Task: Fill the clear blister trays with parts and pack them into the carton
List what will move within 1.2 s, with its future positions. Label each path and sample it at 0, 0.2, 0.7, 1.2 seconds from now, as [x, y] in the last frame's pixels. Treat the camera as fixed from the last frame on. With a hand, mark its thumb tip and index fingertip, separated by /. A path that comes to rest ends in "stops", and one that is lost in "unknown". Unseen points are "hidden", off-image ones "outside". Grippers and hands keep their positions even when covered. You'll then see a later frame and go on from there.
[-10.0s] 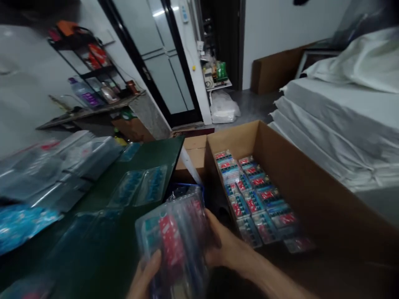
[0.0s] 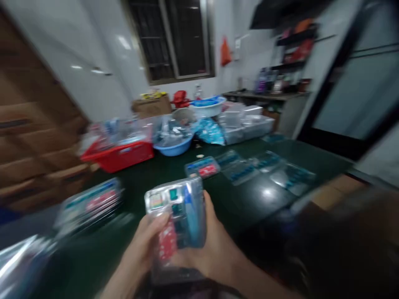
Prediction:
stack of filled clear blister trays: [176, 224] [236, 202] outside outside

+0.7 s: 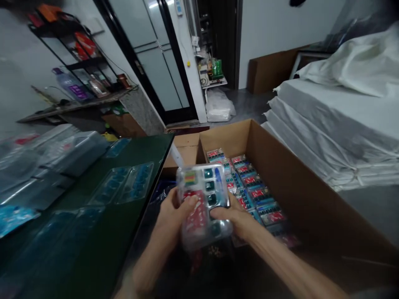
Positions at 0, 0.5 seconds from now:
stack of filled clear blister trays: [203, 203] [239, 184]
right hand: [213, 213]/[211, 185] [241, 186]/[239, 186]

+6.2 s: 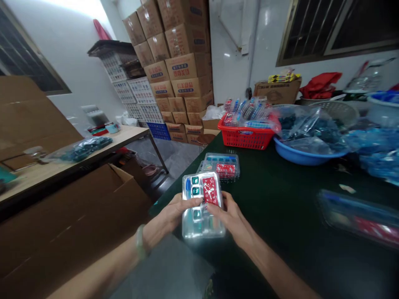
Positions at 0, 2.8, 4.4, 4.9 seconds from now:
stack of filled clear blister trays: [203, 204] [262, 253] hidden [241, 223]
single filled clear blister tray: [362, 216] [362, 216] [360, 208] [361, 207]
left hand: [202, 200]/[204, 195] [246, 240]/[260, 241] unknown

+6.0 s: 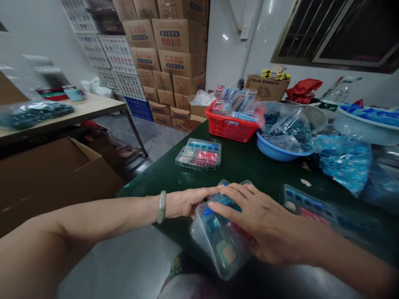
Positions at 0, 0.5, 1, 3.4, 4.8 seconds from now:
stack of filled clear blister trays: [221, 234] [220, 231] [227, 228] hidden hidden
single filled clear blister tray: [226, 226] [220, 222] [236, 226] hidden hidden
right hand: [251, 242]/[211, 209] [252, 232]/[212, 208] [248, 225]/[251, 207] unknown

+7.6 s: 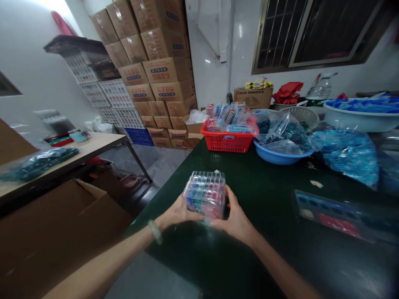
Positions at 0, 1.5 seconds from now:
stack of filled clear blister trays: [205, 195] [217, 220]
left hand: [205, 218]/[206, 186] [227, 212]/[222, 215]
right hand: [214, 220]/[225, 182] [253, 237]/[249, 236]

